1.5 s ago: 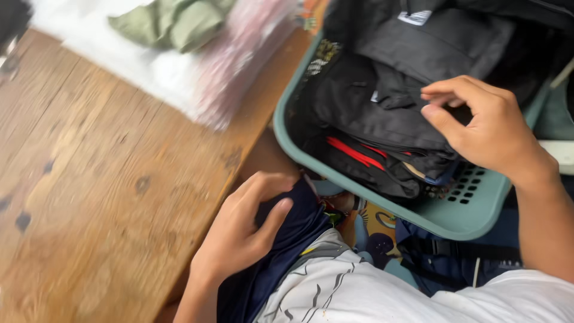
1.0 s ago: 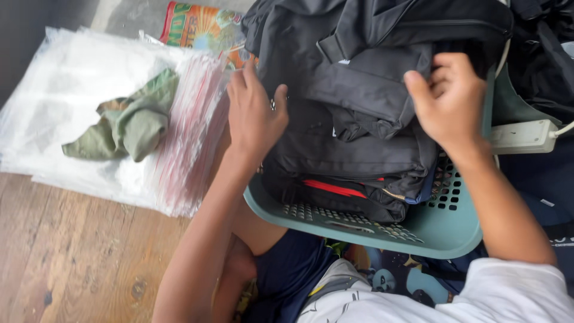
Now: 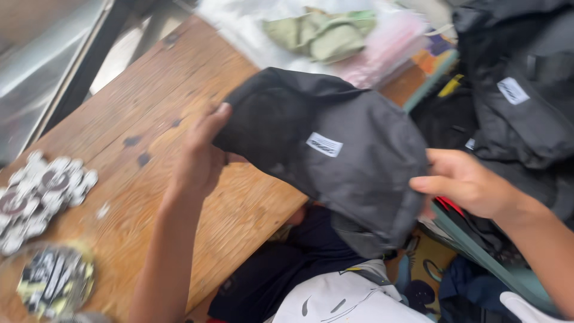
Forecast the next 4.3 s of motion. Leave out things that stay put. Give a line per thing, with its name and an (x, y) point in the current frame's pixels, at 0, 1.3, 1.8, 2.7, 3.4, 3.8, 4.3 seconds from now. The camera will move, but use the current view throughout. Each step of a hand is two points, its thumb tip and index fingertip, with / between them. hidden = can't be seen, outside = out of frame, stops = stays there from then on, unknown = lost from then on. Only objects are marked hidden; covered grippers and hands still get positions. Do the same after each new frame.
black pouch with white label: (327, 148) (193, 155) (192, 157) (190, 164) (188, 157) (193, 156) (179, 159)
light green cloth: (321, 34) (321, 34) (321, 34) (136, 137) (199, 200) (198, 219) (204, 149)
left hand: (229, 107)/(241, 111) (178, 169)/(151, 156) (178, 178)/(164, 161) (168, 180)/(152, 160) (171, 179)/(154, 159) (174, 178)/(157, 158) (205, 169)/(185, 180)
right hand: (414, 184)/(407, 186) (361, 259)/(376, 233) (316, 68)/(318, 20) (143, 138)/(114, 115) (212, 200)/(185, 196) (220, 226)/(205, 223) (215, 146)/(222, 132)

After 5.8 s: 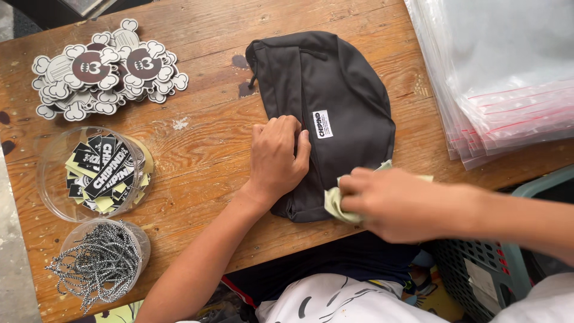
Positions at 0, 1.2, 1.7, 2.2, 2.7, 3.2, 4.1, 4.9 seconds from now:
black pouch with white label: (325, 124) (323, 126) (324, 128) (324, 128) (323, 128) (326, 126) (331, 130) (334, 134)
light green cloth: (345, 199) (373, 157) (369, 149) (375, 183) (303, 154) (314, 131) (372, 113) (449, 133)
left hand: (304, 130)/(300, 134) (323, 144)/(313, 119) (322, 144)/(314, 119) (322, 144)/(313, 120) (290, 142)/(283, 120) (284, 138)/(284, 117) (342, 163)/(348, 134) (389, 143)/(373, 150)
right hand: (368, 217)/(347, 210) (392, 182)/(399, 177) (369, 193)/(368, 180) (399, 211)/(396, 214) (303, 141)/(301, 123) (317, 155)/(306, 149) (388, 115)/(386, 112) (460, 130)/(475, 114)

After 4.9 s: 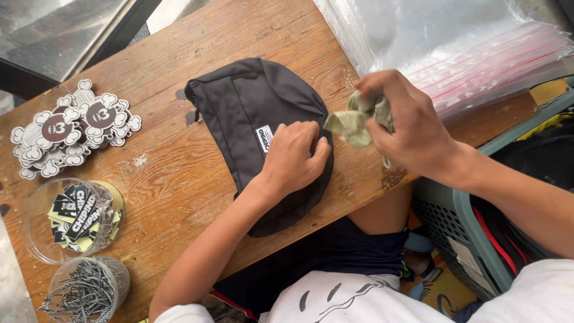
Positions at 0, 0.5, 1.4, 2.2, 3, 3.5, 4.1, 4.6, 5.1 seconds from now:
black pouch with white label: (266, 142) (259, 141) (266, 147) (280, 140) (254, 147) (258, 143) (262, 143) (259, 144) (259, 136)
light green cloth: (359, 121) (318, 157) (341, 205) (348, 99) (250, 101) (231, 81) (217, 68) (197, 103) (249, 223)
left hand: (320, 140)/(306, 149) (304, 137)/(300, 151) (324, 152)/(322, 138) (140, 177)/(219, 159) (229, 152)/(207, 146) (231, 155)/(213, 137) (231, 158)/(211, 133) (224, 157)/(214, 133) (222, 155)/(217, 129)
right hand: (371, 116)/(370, 99) (327, 173)/(310, 143) (353, 194)/(340, 184) (322, 93)/(325, 72) (271, 122)/(253, 77) (260, 74)/(256, 64) (236, 54)/(228, 50) (220, 92)/(225, 95) (286, 237)/(280, 236)

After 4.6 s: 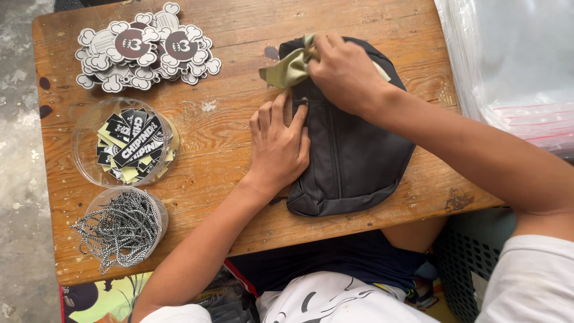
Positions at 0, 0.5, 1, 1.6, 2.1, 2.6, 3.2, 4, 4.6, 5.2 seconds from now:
black pouch with white label: (348, 130) (349, 121) (344, 127) (346, 133) (342, 129) (349, 129) (349, 135) (345, 130) (354, 130) (330, 138)
light green cloth: (291, 67) (313, 206) (336, 156) (363, 79) (380, 136) (325, 155) (332, 87) (359, 191) (359, 199) (419, 175)
left hand: (306, 132)/(305, 104) (302, 129)/(308, 101) (337, 145)/(344, 109) (339, 151)/(347, 112) (339, 150)/(350, 114) (326, 139)/(324, 89) (308, 135)/(319, 102) (301, 123)/(310, 90) (270, 102)/(277, 93) (338, 163)/(356, 132)
right hand: (320, 65)/(323, 69) (350, 231)/(347, 227) (356, 153)/(351, 143) (373, 85)/(368, 78) (410, 150)/(405, 134) (350, 165)/(326, 143) (352, 88)/(339, 73) (384, 176)/(374, 166) (324, 158)/(337, 157) (381, 142)/(382, 140)

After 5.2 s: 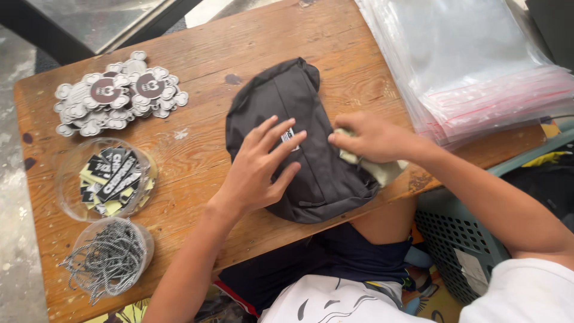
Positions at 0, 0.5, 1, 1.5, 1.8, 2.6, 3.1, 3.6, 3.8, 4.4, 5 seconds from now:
light green cloth: (372, 163) (500, 59) hidden hidden hidden hidden hidden hidden hidden (476, 51) (476, 51)
skull and crossbones hang tag: (106, 91) (106, 91) (106, 91) (106, 91) (106, 91) (106, 91) (106, 91) (108, 91) (97, 97) (306, 125) (312, 144)
short metal ball chain: hidden hidden hidden hidden (130, 244) (71, 120) hidden hidden hidden (342, 97) (326, 140)
left hand: (298, 164)/(306, 134) (309, 166)/(315, 143) (109, 237)/(107, 222) outside/(31, 235) outside/(31, 235) (46, 187)/(75, 175) (96, 136)/(109, 136) (88, 150)/(96, 141) (110, 162)/(113, 151) (316, 117)/(298, 115) (320, 140)/(305, 139)
right hand: (334, 140)/(336, 139) (476, 8)/(497, 8) (262, 137)/(268, 116) (132, 227)/(116, 233) (132, 227)/(126, 235) (84, 122)/(76, 115) (117, 70)/(121, 77) (120, 107)/(125, 81) (102, 80)/(111, 80) (349, 94)/(343, 94) (330, 138)/(322, 137)

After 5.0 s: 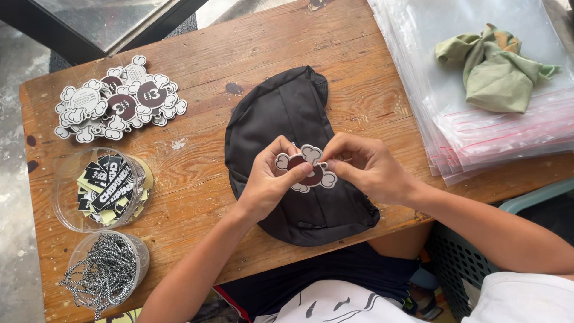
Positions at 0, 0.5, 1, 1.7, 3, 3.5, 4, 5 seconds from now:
skull and crossbones hang tag: (306, 169) (303, 170) (307, 175) (318, 188) (330, 188) (333, 184) (326, 184) (317, 182)
short metal ball chain: (322, 164) (324, 163) (322, 165) (339, 184) (353, 175) (359, 183) (361, 190) hidden
left hand: (313, 165)/(298, 162) (309, 162)/(294, 164) (312, 168)/(297, 169) (324, 189)/(326, 158) (361, 184)/(360, 171) (358, 181)/(359, 180) (360, 190)/(365, 189) (357, 187)/(362, 191)
right hand: (326, 162)/(317, 160) (333, 161)/(319, 155) (331, 166)/(326, 159) (348, 181)/(345, 179) (370, 173)/(367, 178) (367, 205)/(372, 196) (379, 181)/(375, 177) (382, 183)/(379, 179)

